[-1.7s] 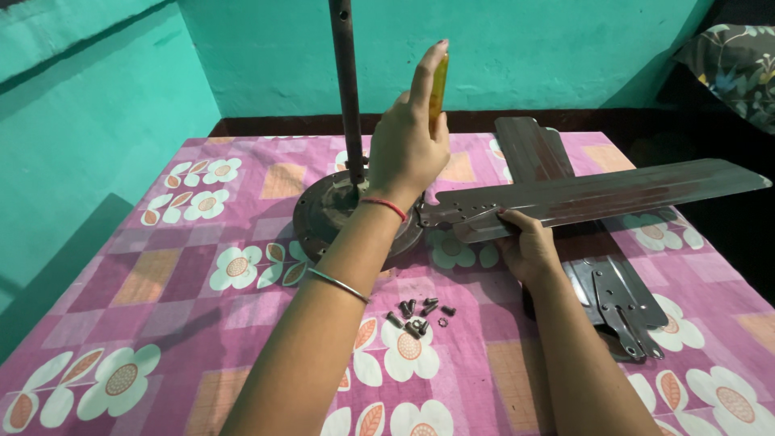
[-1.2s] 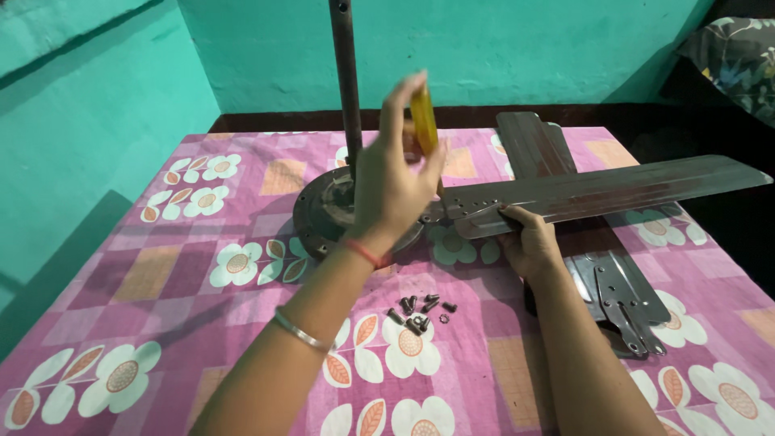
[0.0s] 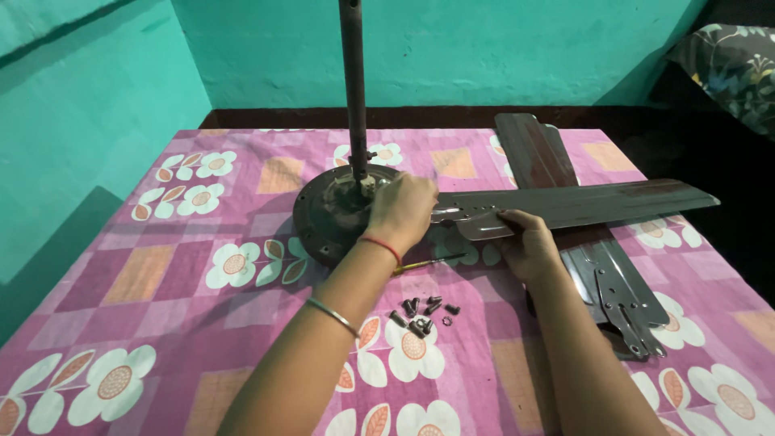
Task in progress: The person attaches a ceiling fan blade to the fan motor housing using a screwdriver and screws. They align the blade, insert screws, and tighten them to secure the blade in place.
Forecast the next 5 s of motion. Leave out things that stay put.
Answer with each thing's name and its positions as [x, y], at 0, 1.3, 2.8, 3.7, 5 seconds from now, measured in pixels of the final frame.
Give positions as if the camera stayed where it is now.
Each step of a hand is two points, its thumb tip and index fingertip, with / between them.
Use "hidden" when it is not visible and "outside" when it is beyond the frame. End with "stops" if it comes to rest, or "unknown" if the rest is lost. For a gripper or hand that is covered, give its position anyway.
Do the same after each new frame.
dark brown fan blade: [575, 206] [534, 102] [168, 240] [173, 243] [179, 266]
left hand: [430, 195]/[431, 200] [419, 133]/[394, 116] [144, 257]/[129, 257] [164, 265]/[136, 257] [354, 100]/[300, 22]
right hand: [508, 211]/[502, 211] [486, 166]/[484, 150] [183, 282]/[190, 267] [188, 290]/[202, 265] [413, 149]/[438, 71]

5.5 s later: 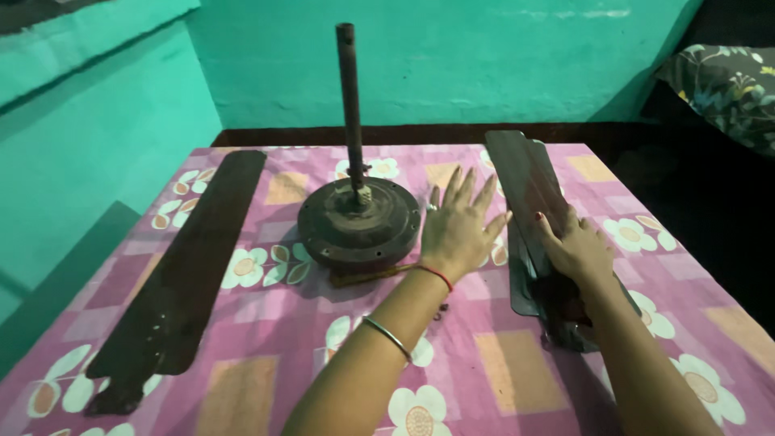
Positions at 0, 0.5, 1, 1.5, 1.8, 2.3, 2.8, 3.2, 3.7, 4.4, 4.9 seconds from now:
dark brown fan blade: [541, 218] [538, 209] [536, 212] [530, 215] [527, 210] [499, 94] [362, 28] [193, 44] [180, 178] [208, 246] [207, 246]
left hand: [508, 217]/[493, 175] [549, 267]/[525, 238] [543, 274]/[523, 240] [520, 244]/[500, 224] [500, 223]/[490, 227] [454, 131]/[449, 133] [307, 25]/[302, 26] [118, 49]/[118, 54] [123, 194]/[124, 203] [165, 265]/[160, 270] [194, 263]/[170, 251]
right hand: [539, 221]/[571, 204] [546, 236]/[584, 230] [564, 240]/[585, 253] [557, 226]/[552, 242] [551, 215]/[538, 226] [521, 130]/[505, 137] [384, 26]/[373, 34] [205, 52]/[210, 60] [179, 193]/[185, 200] [213, 263]/[235, 258] [218, 271]/[223, 262]

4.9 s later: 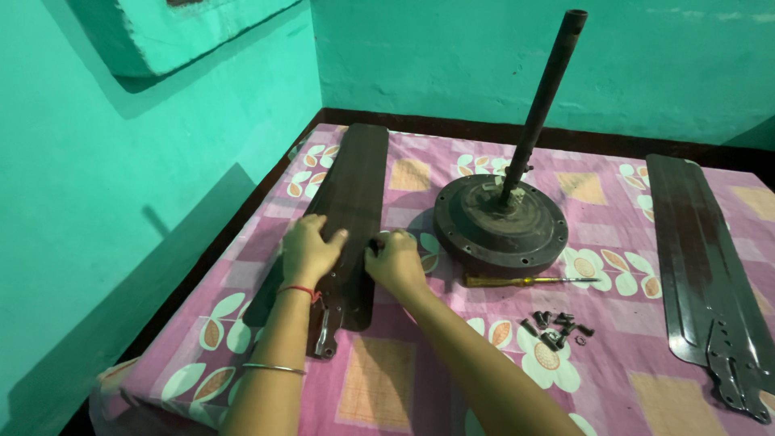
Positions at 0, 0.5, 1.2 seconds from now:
left hand: [344, 235]/[322, 220] [371, 216]/[335, 184] [670, 158]/[649, 106]
right hand: [369, 248]/[373, 241] [415, 239]/[409, 215] [717, 251]/[755, 231]

